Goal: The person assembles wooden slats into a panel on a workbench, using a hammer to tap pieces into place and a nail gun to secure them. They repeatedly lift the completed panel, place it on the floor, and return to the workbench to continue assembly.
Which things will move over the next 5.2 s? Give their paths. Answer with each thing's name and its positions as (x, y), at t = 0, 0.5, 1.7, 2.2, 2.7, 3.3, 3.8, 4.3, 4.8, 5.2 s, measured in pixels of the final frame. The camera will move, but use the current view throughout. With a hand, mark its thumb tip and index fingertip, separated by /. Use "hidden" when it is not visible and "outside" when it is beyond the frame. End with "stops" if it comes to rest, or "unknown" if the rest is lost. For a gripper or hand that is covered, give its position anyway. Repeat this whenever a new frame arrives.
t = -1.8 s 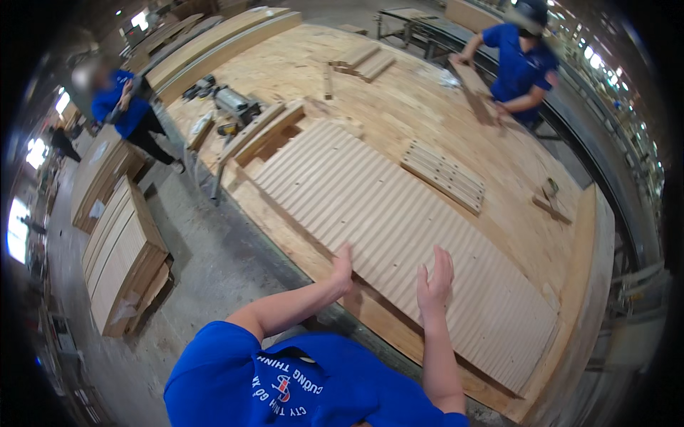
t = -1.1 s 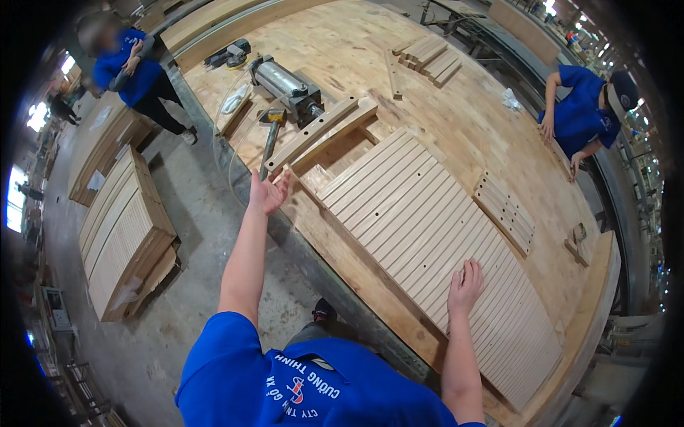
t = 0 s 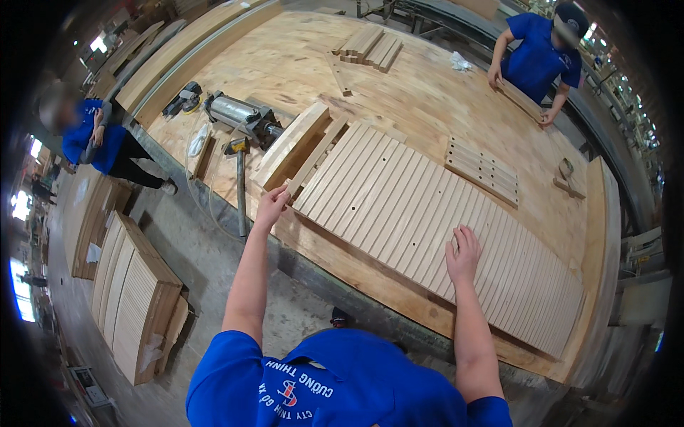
grooved wooden panel: (449, 219) (449, 215) (443, 231) (444, 231) (443, 225) (452, 224) (450, 220) (452, 223) (448, 220) (445, 221)
left hand: (288, 189)/(290, 184) (300, 163)/(300, 159) (421, 245)/(424, 220) (425, 248)/(425, 222) stops
right hand: (451, 243)/(457, 230) (452, 243)/(458, 230) (464, 253)/(477, 239) (468, 259)/(480, 246) (469, 257)/(480, 245) unknown

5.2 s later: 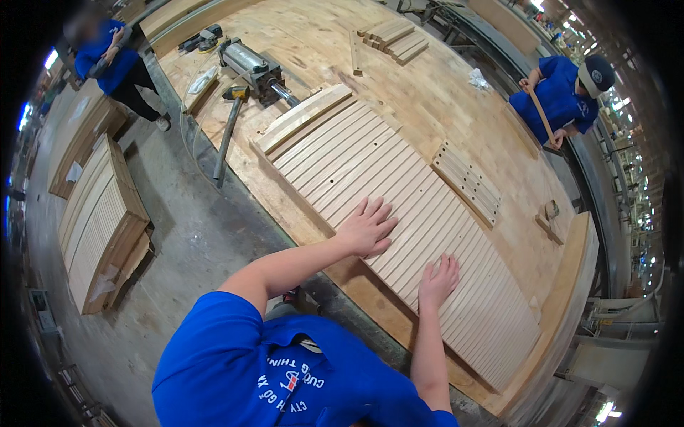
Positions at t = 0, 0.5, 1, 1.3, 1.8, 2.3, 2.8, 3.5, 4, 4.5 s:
grooved wooden panel: (417, 219) (406, 223) (401, 221) (389, 204) stops
yellow and black hammer: (229, 124) (229, 124) (227, 127) (227, 135) (217, 191) (271, 107) (337, 36) (274, 79) (231, 117) (226, 91)
left hand: (391, 240)/(396, 216) (372, 236)/(377, 226) (225, 172)/(214, 170) (226, 171)/(220, 176) (235, 242)/(235, 251) (197, 173)/(212, 177) (208, 169)/(209, 184) (209, 169)/(211, 185) (208, 164)/(214, 178) (210, 168)/(219, 177)
right hand: (432, 264)/(446, 256) (432, 265)/(445, 255) (437, 264)/(449, 256) (433, 262)/(442, 255) (234, 188)/(220, 197) (273, 127)/(269, 120) (350, 36)/(340, 27) outside (241, 103)/(238, 105) (232, 85)/(227, 83)

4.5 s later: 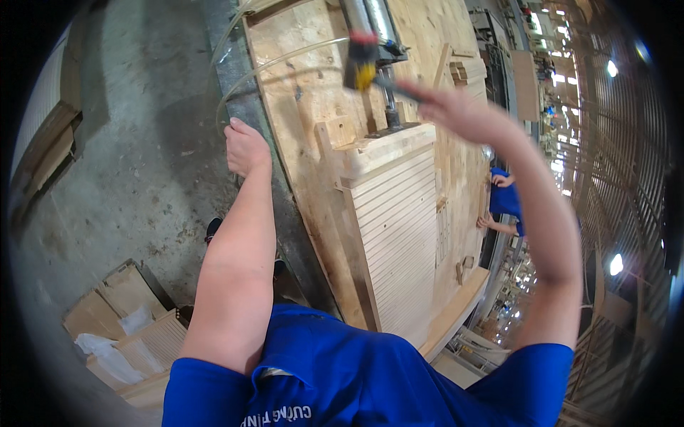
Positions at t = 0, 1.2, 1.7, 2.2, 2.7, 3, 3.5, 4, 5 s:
grooved wooden panel: (401, 240) (401, 240) (401, 240) (401, 240) (401, 240) (401, 240) (401, 240) (405, 284) (385, 243)
yellow and black hammer: (385, 82) (302, 61) stops
left hand: (237, 119)/(238, 131) (223, 119)/(221, 126) (224, 109)/(222, 121) (332, 241)/(334, 231) (362, 316)/(386, 304) (361, 317)/(386, 305) (363, 317)/(370, 309) (404, 166)/(400, 151) (414, 136)/(400, 147)
right hand: (414, 104)/(397, 77) (340, 116)/(343, 97) (322, 323)/(318, 317) (326, 337)/(324, 328) (342, 351)/(342, 344) (355, 355)/(353, 349) (367, 350)/(364, 342) (382, 337)/(370, 319) (389, 331)/(383, 320)

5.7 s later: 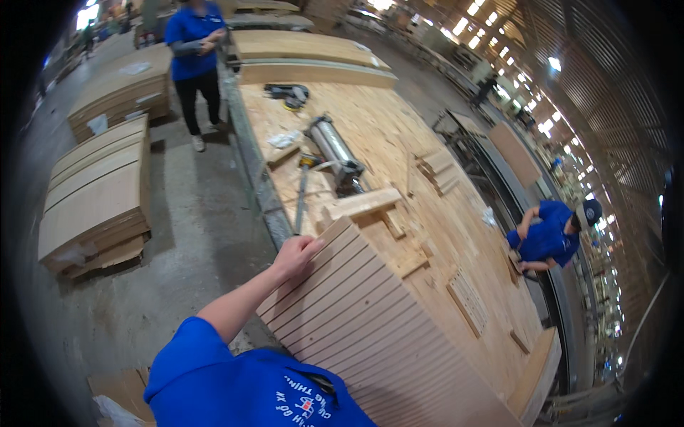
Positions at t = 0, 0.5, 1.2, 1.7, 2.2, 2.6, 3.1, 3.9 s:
grooved wooden panel: (379, 342) (324, 302) (204, 164) (187, 121) (212, 76) (253, 55) hidden hidden
left hand: (323, 241)/(314, 252) (148, 222)/(155, 227) (64, 226)/(74, 225) (82, 161)/(88, 168) (125, 77)/(134, 84) (188, 53)/(193, 59) (233, 120)/(231, 126) (221, 284)/(217, 286)
right hand: (438, 413)/(433, 405) (393, 347)/(392, 341) (233, 145)/(227, 143) (228, 86)/(227, 88) (253, 56)/(250, 60) (242, 106)/(243, 110) (197, 172)/(197, 177) (156, 316)/(156, 318)

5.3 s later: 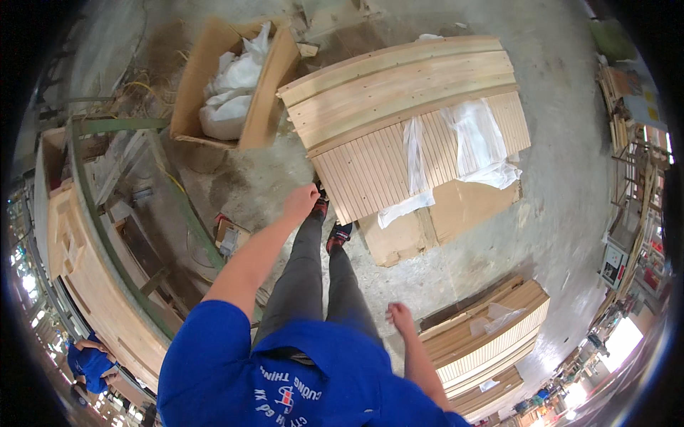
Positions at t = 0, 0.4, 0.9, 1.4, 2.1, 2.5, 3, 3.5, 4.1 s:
grooved wooden panel: (401, 85) (397, 96) (402, 108) (410, 123) (376, 148) (362, 165) (309, 245) (186, 334) (143, 343)
left hand: (320, 196)/(315, 192) (333, 149)/(326, 141) (362, 180)/(356, 178) (336, 209)/(327, 206) (319, 208)/(317, 195) (286, 255)/(279, 239) (224, 336)/(205, 333) (151, 405)/(162, 410) (152, 375)/(163, 378)
right hand: (389, 304)/(387, 305) (369, 286)/(365, 286) (423, 160)/(420, 163) (395, 143)/(405, 146) (405, 177)/(391, 170) (388, 145)/(375, 139) (379, 181)/(351, 172) (214, 253)/(208, 252) (140, 313)/(140, 310)

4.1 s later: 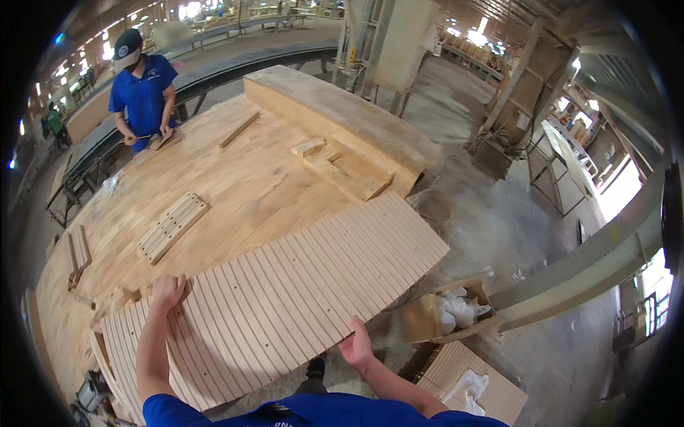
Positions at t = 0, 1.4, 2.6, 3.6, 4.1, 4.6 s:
grooved wooden panel: (283, 304) (305, 254) hidden hidden (373, 267) (373, 267)
white plastic wrap: (470, 392) (470, 392) (470, 392) (468, 426) (505, 396) (496, 330)
left hand: (183, 276)/(176, 289) (239, 317)/(235, 298) (447, 382)/(458, 386) (430, 407)/(428, 405) (477, 376)/(481, 364) (441, 339)/(440, 327)
right hand: (353, 318)/(346, 314) (335, 329)/(337, 331) outside outside (444, 411)/(437, 408) (454, 346)/(440, 342)

